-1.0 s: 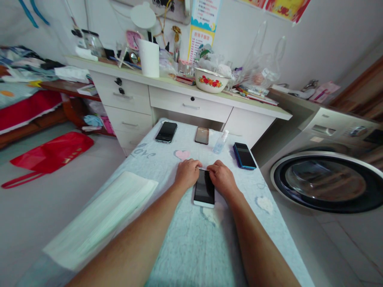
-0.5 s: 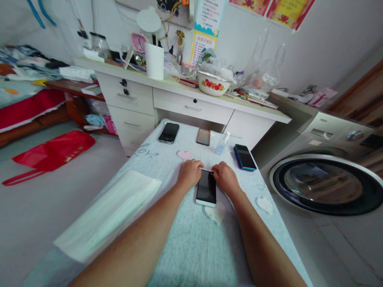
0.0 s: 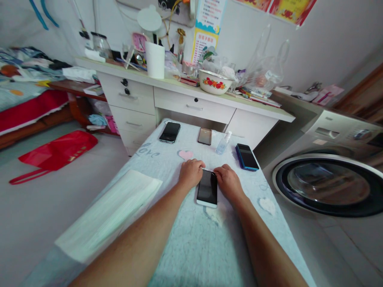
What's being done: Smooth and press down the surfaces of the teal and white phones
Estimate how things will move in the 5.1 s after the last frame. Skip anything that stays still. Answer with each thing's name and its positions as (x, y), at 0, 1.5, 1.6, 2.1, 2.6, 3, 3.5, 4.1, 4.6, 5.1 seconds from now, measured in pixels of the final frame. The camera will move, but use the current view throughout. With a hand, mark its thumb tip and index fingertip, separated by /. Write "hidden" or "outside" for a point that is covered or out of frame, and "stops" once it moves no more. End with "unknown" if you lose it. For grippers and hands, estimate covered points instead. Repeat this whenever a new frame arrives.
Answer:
right hand: (216, 172)/(213, 173) (217, 174)/(213, 174) (217, 173)/(213, 173) (217, 178)/(212, 179) (216, 183)/(211, 185) (216, 173)/(212, 174) (212, 174)/(207, 174) (213, 175)/(208, 175) (212, 174)/(207, 175) (210, 177)/(205, 179)

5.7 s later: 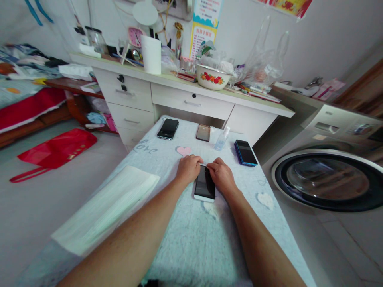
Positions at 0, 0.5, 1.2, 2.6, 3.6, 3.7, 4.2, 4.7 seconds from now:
right hand: (209, 167)/(206, 169) (207, 174)/(203, 178) (211, 171)/(207, 172) (210, 175)/(205, 179) (214, 171)/(210, 170) (214, 171)/(210, 170) (214, 173)/(211, 177) (215, 170)/(211, 171)

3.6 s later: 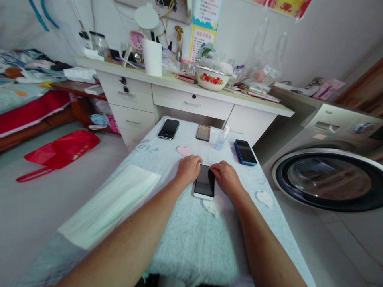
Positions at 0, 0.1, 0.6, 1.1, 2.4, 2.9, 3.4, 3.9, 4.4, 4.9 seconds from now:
left hand: (198, 164)/(202, 163) (198, 164)/(202, 164) (197, 165)/(202, 163) (198, 167)/(199, 165) (202, 199)/(200, 171) (202, 198)/(200, 171) (201, 198)/(200, 171) (195, 189)/(199, 173) (204, 199)/(200, 170) (205, 194)/(198, 174)
right hand: (213, 169)/(209, 169) (214, 170)/(209, 169) (213, 172)/(211, 176) (215, 168)/(211, 170) (214, 168)/(210, 170) (209, 174)/(204, 177) (216, 168)/(212, 169) (218, 168)/(214, 170) (214, 170)/(210, 172) (218, 168)/(215, 169)

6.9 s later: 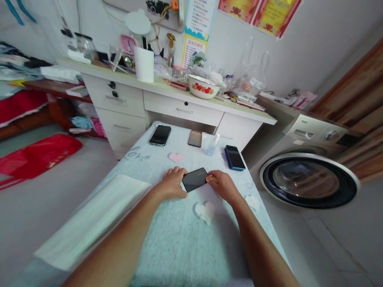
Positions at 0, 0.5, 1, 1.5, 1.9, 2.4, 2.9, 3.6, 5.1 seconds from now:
right hand: (210, 180)/(207, 175) (210, 180)/(206, 180) (211, 182)/(206, 180) (208, 181)/(203, 181) (206, 183)/(199, 182) (198, 187)/(192, 186) (194, 190)/(188, 191) (207, 186)/(200, 186) (193, 191)/(187, 194)

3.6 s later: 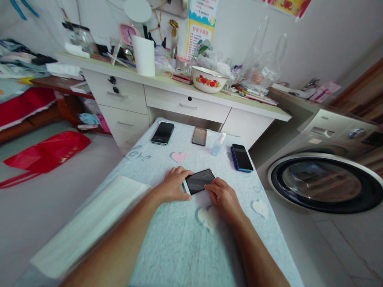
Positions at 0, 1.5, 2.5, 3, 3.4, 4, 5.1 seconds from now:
right hand: (210, 190)/(204, 190) (195, 196)/(189, 198) (193, 192)/(188, 194) (194, 191)/(189, 191) (195, 197)/(188, 199) (198, 187)/(192, 187) (213, 186)/(207, 186)

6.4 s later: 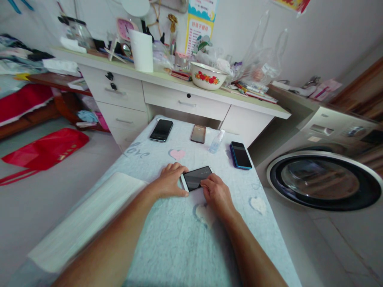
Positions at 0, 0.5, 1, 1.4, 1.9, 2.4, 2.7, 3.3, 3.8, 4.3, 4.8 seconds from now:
right hand: (205, 185)/(199, 187) (194, 192)/(189, 194) (189, 191)/(184, 194) (187, 185)/(184, 188) (199, 181)/(194, 182) (198, 182)/(193, 183) (208, 179)/(202, 179) (217, 175)/(214, 176) (208, 176)/(204, 176) (194, 182)/(189, 184) (207, 177)/(202, 176)

